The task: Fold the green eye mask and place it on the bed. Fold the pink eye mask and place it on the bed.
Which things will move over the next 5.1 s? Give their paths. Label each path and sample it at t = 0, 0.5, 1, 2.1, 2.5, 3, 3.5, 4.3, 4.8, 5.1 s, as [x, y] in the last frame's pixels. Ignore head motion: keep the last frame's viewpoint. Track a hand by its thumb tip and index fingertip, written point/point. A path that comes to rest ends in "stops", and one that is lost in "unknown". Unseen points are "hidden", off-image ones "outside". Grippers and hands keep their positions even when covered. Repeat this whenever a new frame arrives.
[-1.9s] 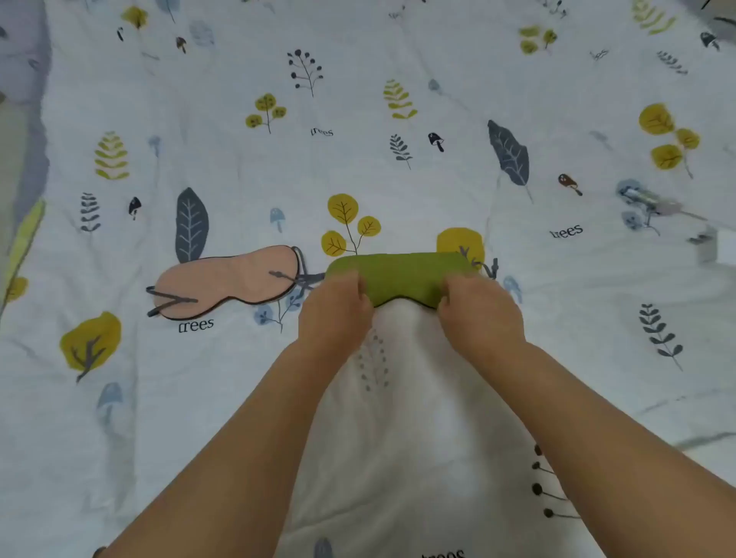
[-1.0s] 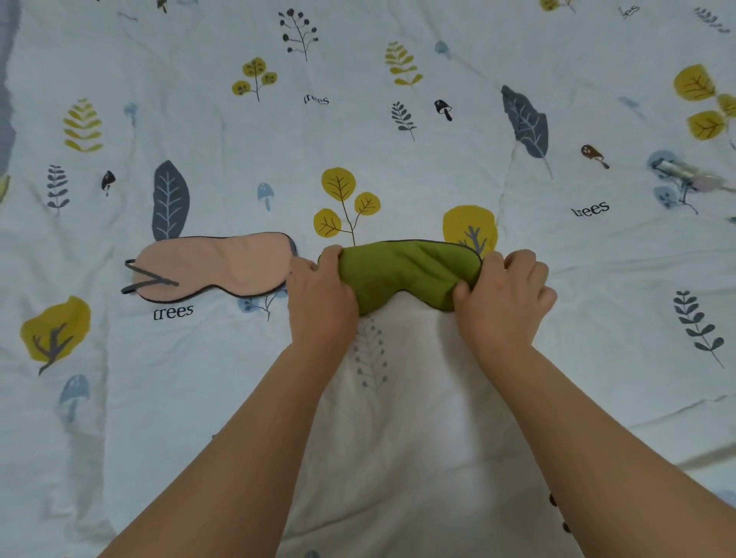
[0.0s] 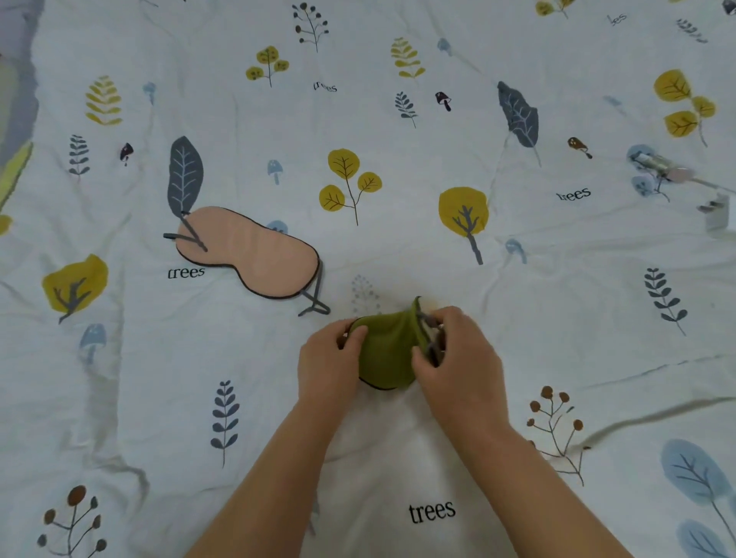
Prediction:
green eye mask with cream back: [391, 346] [384, 342] [404, 342] [454, 285] stops
pink eye mask with grey back: [246, 247] [246, 247] [246, 247] [246, 247] [246, 247] [249, 240] [252, 250] [270, 300] [224, 333] [220, 328]
left hand: [360, 323]/[364, 320] [358, 329]/[367, 312] [388, 338]/[380, 311] [422, 267]/[413, 264] [419, 261]/[409, 270] [324, 248]/[327, 260] [209, 244]/[199, 225] [195, 312]/[187, 278] [206, 354]/[215, 328] [195, 344]/[213, 322]
right hand: [414, 344]/[422, 318] [397, 356]/[380, 340] [416, 329]/[431, 289] [488, 263]/[491, 255] [489, 263]/[490, 267] [380, 276]/[380, 275] [306, 249]/[320, 247] [333, 277]/[336, 268] [237, 335]/[243, 325] [208, 346]/[205, 329]

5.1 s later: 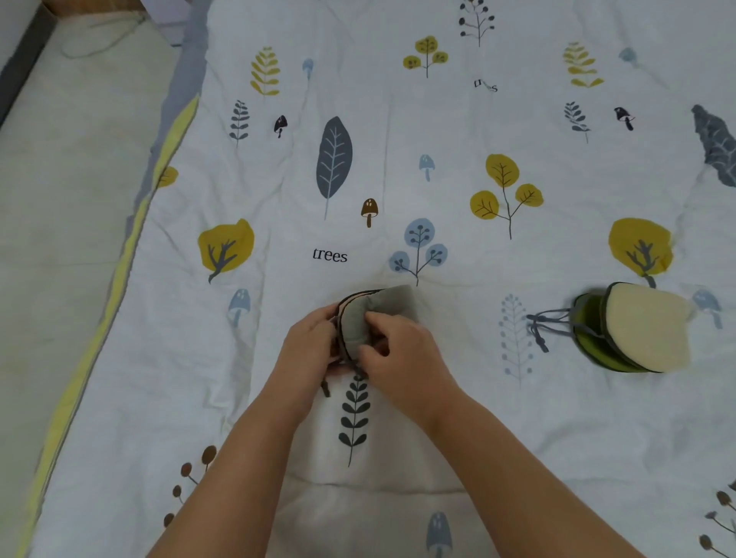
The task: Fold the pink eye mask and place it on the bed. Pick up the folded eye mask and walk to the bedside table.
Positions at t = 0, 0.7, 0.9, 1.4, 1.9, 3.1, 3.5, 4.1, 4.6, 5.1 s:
green eye mask with cream back: [636, 328] [636, 328] [636, 328] [636, 328] [636, 328] [636, 328] [629, 352] outside hidden hidden
pink eye mask with grey back: [374, 322] [392, 327] [393, 329] [396, 326] [413, 330] [628, 327] [624, 331] [705, 386] hidden hidden
left hand: [344, 332]/[371, 315] [363, 308]/[352, 287] [380, 320]/[362, 285] [371, 306]/[349, 296] [395, 297]/[381, 317] [603, 288]/[572, 295] [607, 294]/[584, 298] [659, 326]/[681, 277] unknown
right hand: [361, 338]/[354, 318] [412, 307]/[426, 272] [396, 325]/[417, 276] [410, 307]/[437, 265] [427, 306]/[451, 321] [667, 305]/[678, 307] [644, 301]/[659, 307] outside unknown

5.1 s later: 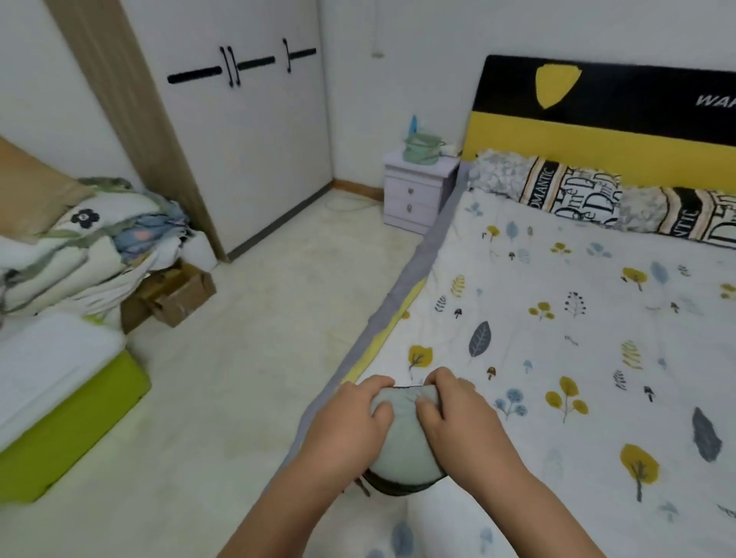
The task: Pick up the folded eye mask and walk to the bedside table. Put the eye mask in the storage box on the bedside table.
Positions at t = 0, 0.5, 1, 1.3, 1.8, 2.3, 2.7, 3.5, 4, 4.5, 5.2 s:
green eye mask with cream back: [404, 466] [113, 417] [60, 347] [103, 271] [140, 193] [179, 150] [237, 127] [301, 93] [338, 88] [371, 84] [400, 86]
pink eye mask with grey back: [405, 435] [149, 387] [92, 327] [127, 261] [162, 192] [199, 153] [252, 130] [312, 98] [346, 93] [378, 89] [405, 91]
left hand: [385, 394]/[396, 365] [133, 350]/[160, 328] [76, 299]/[103, 288] [112, 236]/[135, 231] [154, 171]/[171, 169] [195, 137]/[210, 136] [249, 115]/[260, 115] [310, 87]/[319, 88] [345, 84]/[352, 84] [376, 80]/[382, 82] [405, 84]/[410, 86]
right hand: [419, 387]/[421, 385] [159, 339]/[175, 337] [100, 288]/[117, 287] [136, 229]/[148, 231] [170, 167]/[180, 171] [207, 134]/[214, 138] [260, 113]/[266, 117] [318, 85]/[323, 89] [354, 82]/[356, 85] [385, 80]/[387, 83] [412, 85]/[413, 85]

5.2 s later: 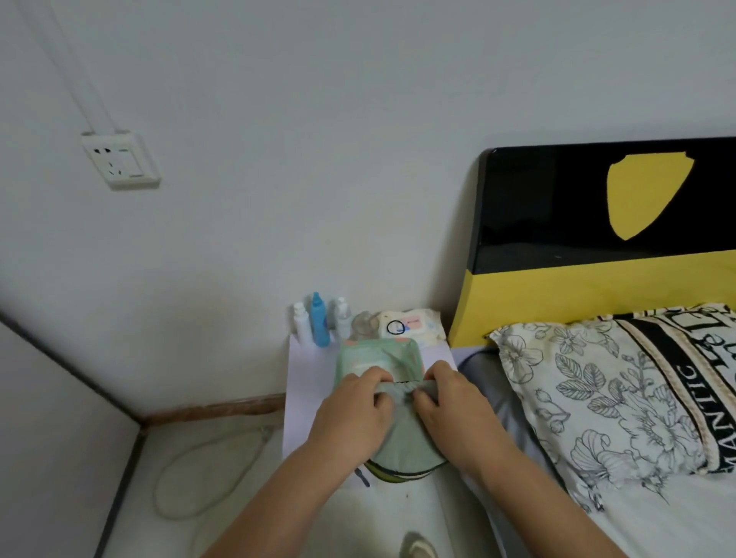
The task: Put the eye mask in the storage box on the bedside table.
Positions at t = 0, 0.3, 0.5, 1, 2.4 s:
green eye mask with cream back: [404, 457] [417, 383] [413, 372] hidden hidden
pink eye mask with grey back: [405, 427] [415, 362] [410, 355] [396, 364] [380, 393]
left hand: [384, 387]/[397, 372] [397, 332]/[404, 322] [394, 328]/[399, 321] [385, 347]/[388, 340] [366, 378]/[368, 371]
right hand: [416, 382]/[424, 385] [419, 327]/[426, 327] [413, 323]/[419, 321] [400, 342]/[402, 340] [391, 373]/[393, 377]

